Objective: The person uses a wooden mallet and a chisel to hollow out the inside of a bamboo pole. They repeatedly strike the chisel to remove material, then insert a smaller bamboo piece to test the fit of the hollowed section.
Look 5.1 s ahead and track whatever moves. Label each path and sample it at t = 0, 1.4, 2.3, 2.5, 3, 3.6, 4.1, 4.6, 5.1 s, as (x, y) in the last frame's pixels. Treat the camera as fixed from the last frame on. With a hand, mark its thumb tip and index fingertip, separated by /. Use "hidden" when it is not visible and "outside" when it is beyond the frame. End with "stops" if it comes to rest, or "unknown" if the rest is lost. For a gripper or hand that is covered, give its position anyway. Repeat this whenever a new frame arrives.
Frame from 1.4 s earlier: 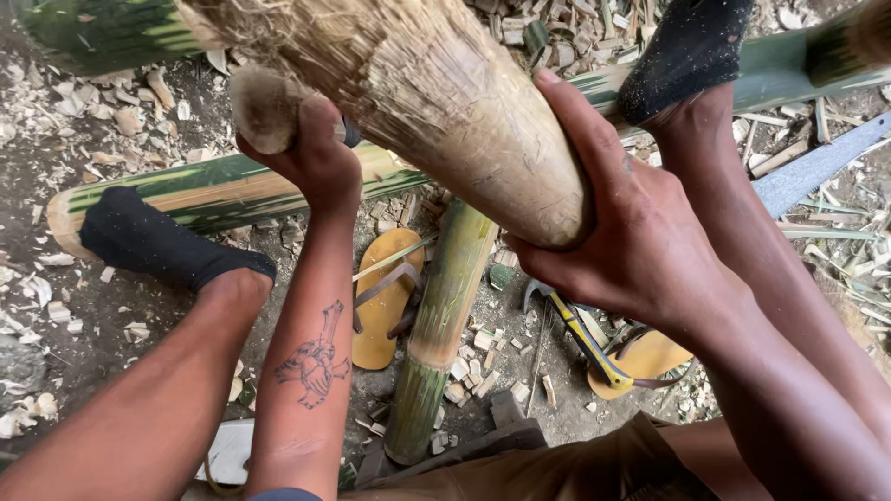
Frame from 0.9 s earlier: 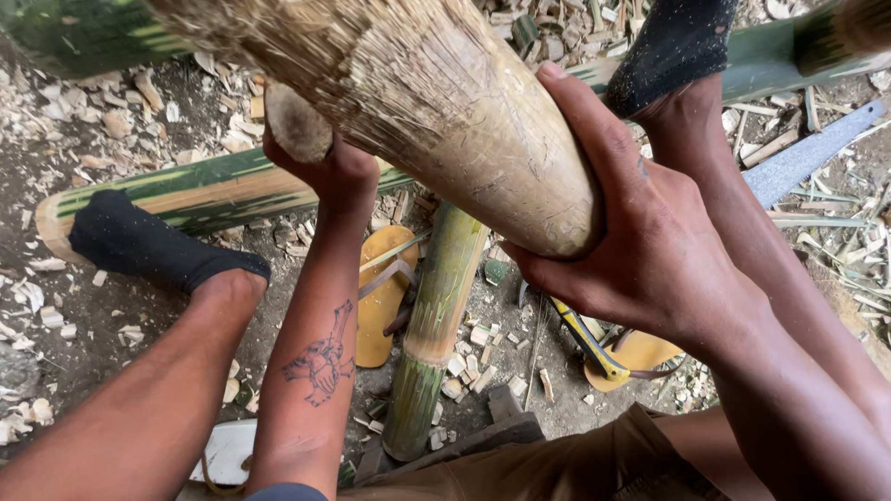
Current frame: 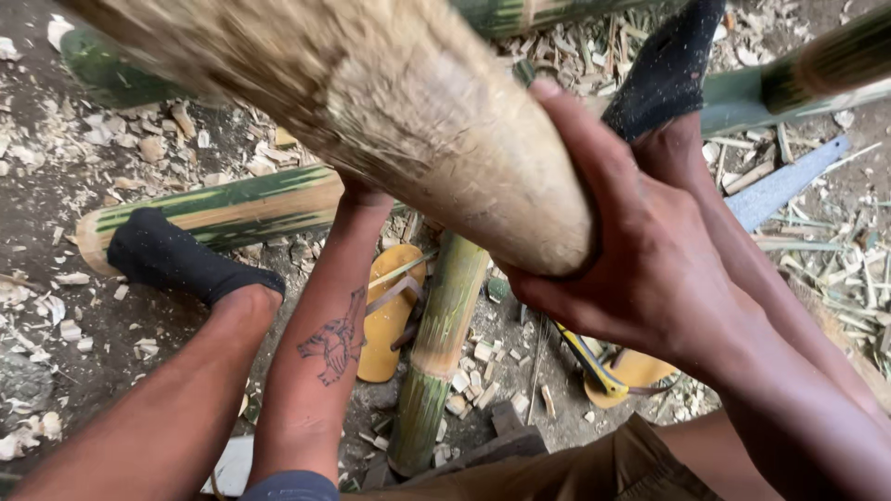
wooden log mallet: (418, 118) (502, 120) (478, 127) (435, 131) (391, 117) (462, 124) (419, 95) (386, 99) (497, 118)
wooden-handled chisel: hidden (319, 115) (327, 110) (351, 114) (344, 114) (336, 115) (347, 106) (370, 109) (335, 100)
left hand: (388, 112)/(368, 97) (339, 89)/(342, 91) (359, 90)/(357, 87) (381, 96)/(369, 90) (403, 90)/(402, 92) (358, 89)/(362, 89) (388, 88)/(384, 87) (409, 79)/(399, 94) (353, 82)/(354, 77)
right hand: (521, 270)/(562, 109) (513, 260)/(577, 110) (512, 267)/(554, 95) (482, 261)/(492, 59) (448, 234)/(451, 68) (468, 247)/(516, 50) (484, 248)/(499, 62) (432, 220)/(446, 56) (484, 243)/(552, 42)

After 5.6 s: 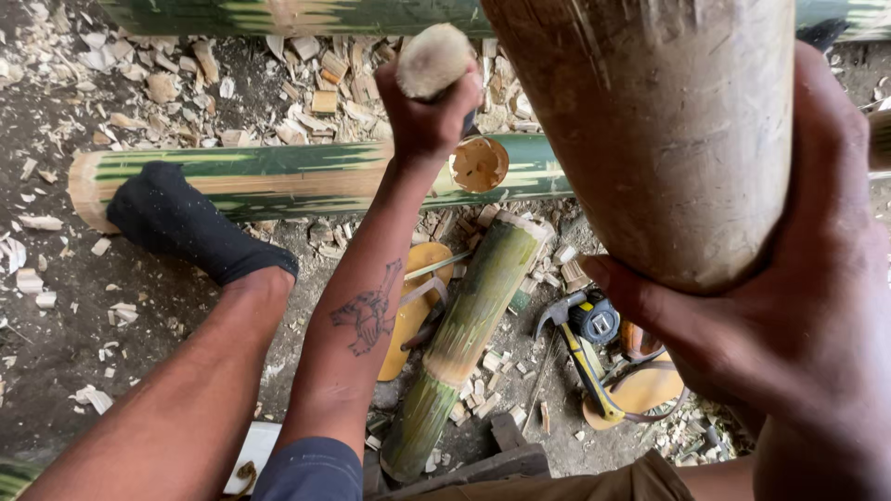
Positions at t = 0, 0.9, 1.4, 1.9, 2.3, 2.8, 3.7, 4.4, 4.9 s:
wooden log mallet: (661, 146) (699, 183) (623, 212) (671, 188) (713, 162) (685, 171) (559, 102) (689, 117) (577, 153)
wooden-handled chisel: (439, 72) (468, 95) (501, 46) (504, 53) (505, 58) (451, 51) hidden (468, 55) (468, 186)
left hand: (466, 72)/(467, 64) (495, 93)/(479, 68) (539, 53)/(527, 19) unknown
right hand: (591, 259)/(759, 57) (612, 287)/(771, 127) (568, 321)/(660, 228) (583, 271)/(722, 167) (593, 226)/(752, 54) (620, 260)/(779, 129) (558, 201)/(668, 50) (595, 191)/(672, 59) (581, 278)/(652, 140)

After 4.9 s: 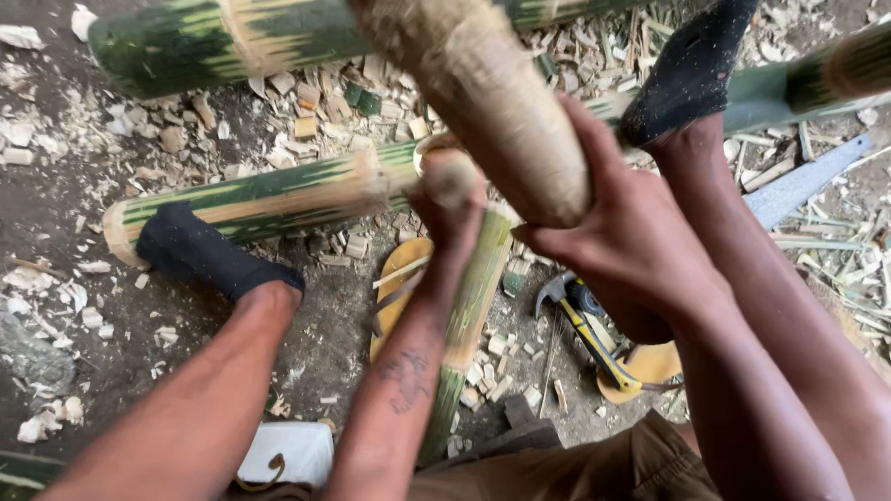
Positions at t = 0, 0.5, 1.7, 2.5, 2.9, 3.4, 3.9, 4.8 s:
wooden log mallet: (501, 118) (585, 90) (612, 106) (565, 106) (590, 100) (596, 78) (570, 160) (598, 173)
wooden-handled chisel: (447, 175) (397, 59) (404, 109) (405, 110) (473, 43) (446, 44) (453, 144) (580, 335)
left hand: (464, 151)/(448, 145) (442, 80)/(440, 77) (439, 122)/(431, 116) (421, 111)/(399, 100) (446, 74)/(432, 69) (440, 66)/(434, 59) (438, 150)/(427, 146) (550, 319)/(533, 296)
right hand: (531, 232)/(567, 92) (549, 197)/(654, 6) (579, 190)/(655, 30) (545, 192)/(613, 32) (567, 202)/(659, 13) (514, 144)/outside (564, 274)/(622, 177) (574, 276)/(616, 253)

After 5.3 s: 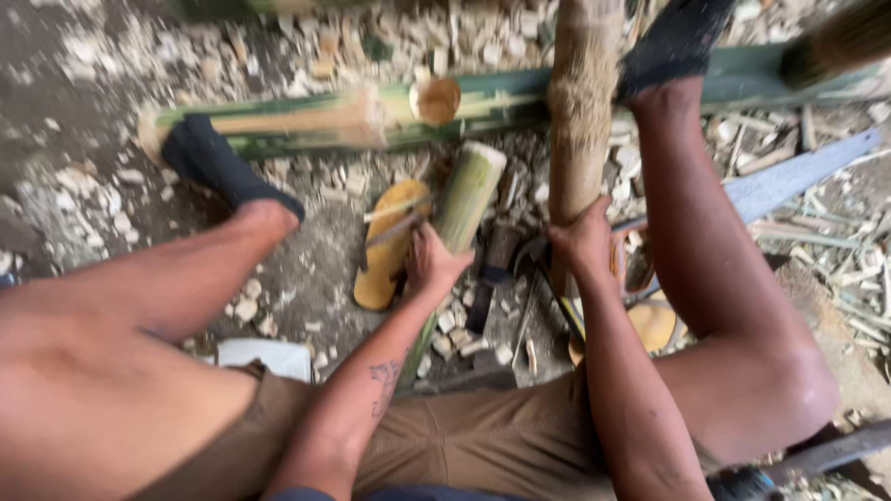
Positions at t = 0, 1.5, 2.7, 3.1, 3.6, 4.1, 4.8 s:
wooden log mallet: (581, 118) outside outside outside outside outside outside
short green bamboo tube: (451, 244) outside outside outside outside outside outside
left hand: (468, 254)/(419, 215) outside outside outside outside outside outside
right hand: (545, 224)/(590, 201) (615, 179)/(707, 71) outside (699, 74)/outside (620, 50)/outside (628, 75)/outside (648, 129)/outside

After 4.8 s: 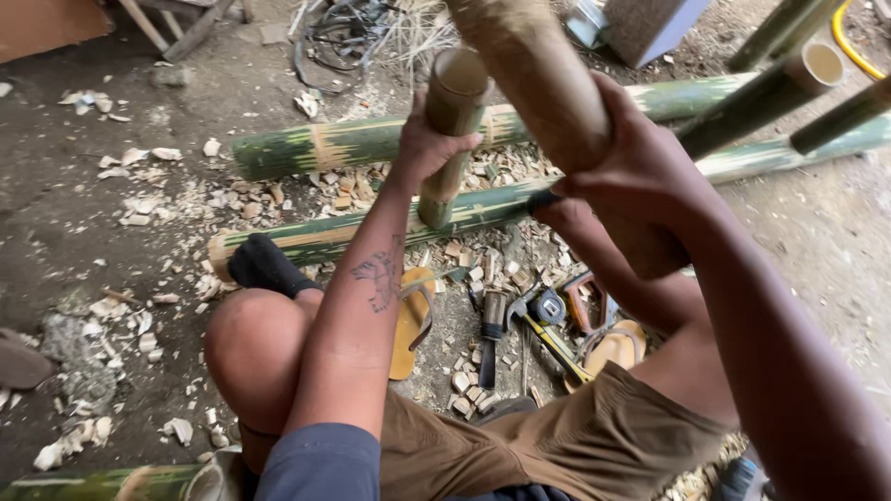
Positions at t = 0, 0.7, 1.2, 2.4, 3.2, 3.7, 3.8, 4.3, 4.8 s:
wooden log mallet: (550, 90) (584, 133) (555, 215) (563, 225) (575, 233) (613, 268) (615, 264) (589, 232) (589, 232)
wooden-handled chisel: (491, 327) (491, 327) (491, 327) (646, 169) (610, 236) (656, 319) stops
short green bamboo tube: (448, 136) (465, 146) (475, 133) (442, 136) (459, 133) (461, 129) (465, 135) (461, 152) (470, 169)
long bamboo pole with hole and upright pegs: (529, 198) (529, 198) (529, 198) (529, 198) (529, 198) (529, 198) (529, 198) (529, 198) (636, 127)
left hand: (483, 142)/(444, 92) (497, 162)/(454, 98) (504, 155)/(467, 107) (474, 155)/(404, 131) (483, 146)/(424, 114) (488, 143)/(435, 105) (497, 148)/(449, 109) (500, 152)/(443, 118) (502, 165)/(452, 129)
right hand: (559, 192)/(596, 68) (533, 228)/(599, 181) (533, 267)/(573, 248) (606, 217)/(633, 192) (564, 264)/(597, 254) (565, 286)/(605, 298) (575, 276)/(618, 272) (739, 117)/(802, 139) (775, 120)/(842, 115)

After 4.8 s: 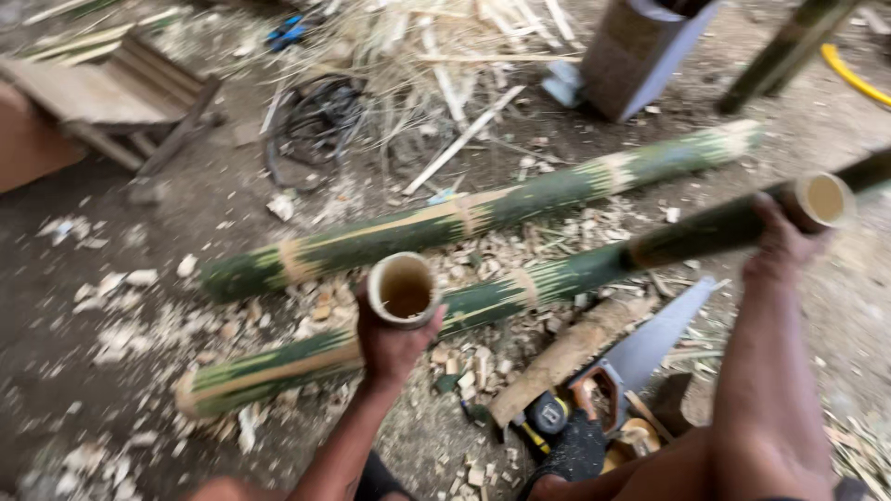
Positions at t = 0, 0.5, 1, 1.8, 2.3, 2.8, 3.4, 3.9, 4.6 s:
short green bamboo tube: (401, 306) (84, 349) outside outside outside outside outside outside outside
long bamboo pole with hole and upright pegs: (585, 269) (424, 306) (316, 363) (319, 373) (320, 339) stops
left hand: (439, 297)/(378, 260) (80, 316)/outside outside outside outside outside outside outside outside
right hand: (756, 194)/(832, 186) (538, 209)/(603, 176) (350, 263)/(370, 225) (389, 225)/(393, 210) (357, 231)/(366, 198) (353, 211)/(388, 164) (368, 220)/(411, 181) (352, 188)/(381, 158) (431, 290)/(425, 263)

